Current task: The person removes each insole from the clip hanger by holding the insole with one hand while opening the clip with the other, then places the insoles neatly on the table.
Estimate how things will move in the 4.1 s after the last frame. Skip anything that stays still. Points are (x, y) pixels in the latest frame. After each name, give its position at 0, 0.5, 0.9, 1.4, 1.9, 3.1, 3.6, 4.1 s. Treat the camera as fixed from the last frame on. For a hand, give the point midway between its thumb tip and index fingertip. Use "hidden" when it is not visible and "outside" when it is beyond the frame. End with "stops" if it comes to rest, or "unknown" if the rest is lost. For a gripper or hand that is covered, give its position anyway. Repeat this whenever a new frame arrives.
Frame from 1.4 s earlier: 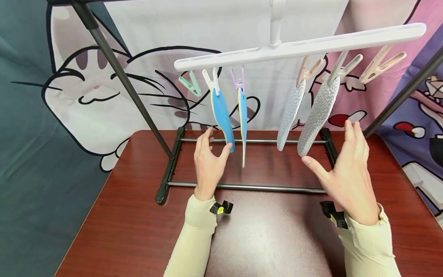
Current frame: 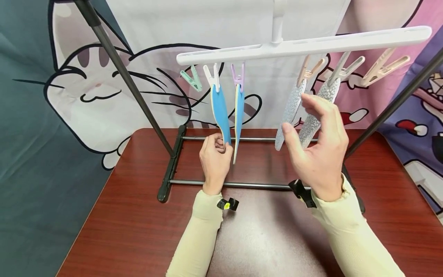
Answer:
blue and cream insole: (221, 114) (221, 114) (221, 114) (220, 120) (224, 133) (222, 132) (223, 130) (221, 126)
white clothes clip: (213, 78) (213, 78) (213, 78) (213, 78) (213, 78) (204, 75) stops
right hand: (295, 107) (251, 92) (232, 83) (218, 78) (211, 87) (200, 79) (203, 77) (204, 77)

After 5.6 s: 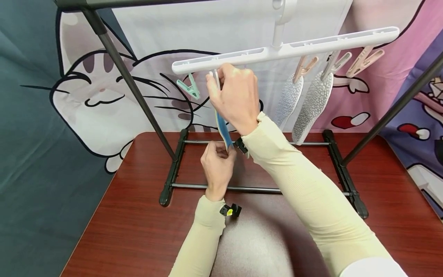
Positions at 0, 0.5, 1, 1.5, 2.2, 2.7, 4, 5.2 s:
blue and cream insole: (221, 126) (222, 126) (221, 125) (221, 128) (218, 131) (217, 137) (214, 156) (215, 187)
left hand: (228, 147) (228, 148) (229, 149) (227, 151) (224, 157) (217, 160) (194, 174) (190, 194)

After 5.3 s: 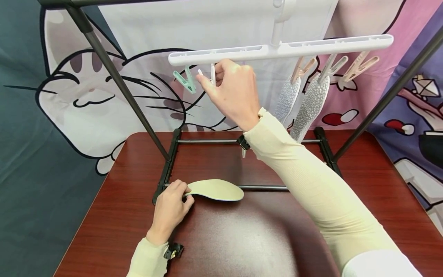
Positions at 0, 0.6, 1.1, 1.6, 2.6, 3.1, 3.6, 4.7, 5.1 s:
blue and cream insole: (211, 189) (214, 198) (215, 199) (215, 202) (214, 201) (192, 200) stops
left hand: (186, 196) (190, 203) (192, 207) (193, 209) (199, 201) (203, 192) (204, 174) (234, 147) (240, 146)
right hand: (205, 76) (205, 78) (207, 78) (206, 78) (205, 75) (221, 65) (241, 66) (237, 74) (236, 73)

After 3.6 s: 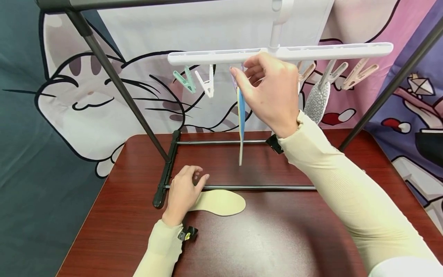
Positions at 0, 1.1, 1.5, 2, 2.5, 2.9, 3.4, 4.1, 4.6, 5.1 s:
left hand: (204, 175) (233, 147) (239, 146) (241, 148) (241, 149) (244, 151) (244, 151) (243, 152) (241, 153) (237, 155)
right hand: (239, 68) (236, 75) (234, 74) (232, 73) (233, 75) (235, 76) (239, 75) stops

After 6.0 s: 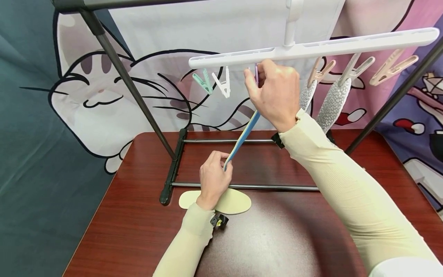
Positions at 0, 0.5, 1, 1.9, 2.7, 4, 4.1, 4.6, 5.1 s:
blue and cream insole: (244, 136) (233, 148) (229, 160) (218, 180) (211, 201) (215, 220) (216, 221) (217, 227) (219, 229)
purple clothes clip: (255, 75) (254, 77) (253, 78) (255, 78) (254, 79) (258, 80) (258, 81) (260, 81) (261, 81)
left hand: (229, 159) (214, 166) (203, 174) (188, 192) (180, 208) (182, 223) (182, 224) (184, 232) (188, 236)

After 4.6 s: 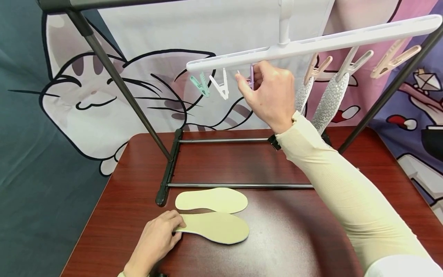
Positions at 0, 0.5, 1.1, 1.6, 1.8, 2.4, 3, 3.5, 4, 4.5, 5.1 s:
blue and cream insole: (211, 226) (213, 229) (215, 228) (221, 229) stops
white clip hanger: (284, 50) (284, 50) (282, 50) (274, 51) stops
purple clothes clip: (251, 77) (252, 77) (251, 78) (241, 80) stops
left hand: (181, 234) (184, 238) (188, 236) (197, 225) (202, 219) (220, 193) (230, 160) (242, 145) (258, 140) (270, 140) (277, 138)
right hand: (245, 77) (244, 77) (241, 77) (237, 74) (238, 74) (265, 71) (296, 64) (305, 65) (300, 64) stops

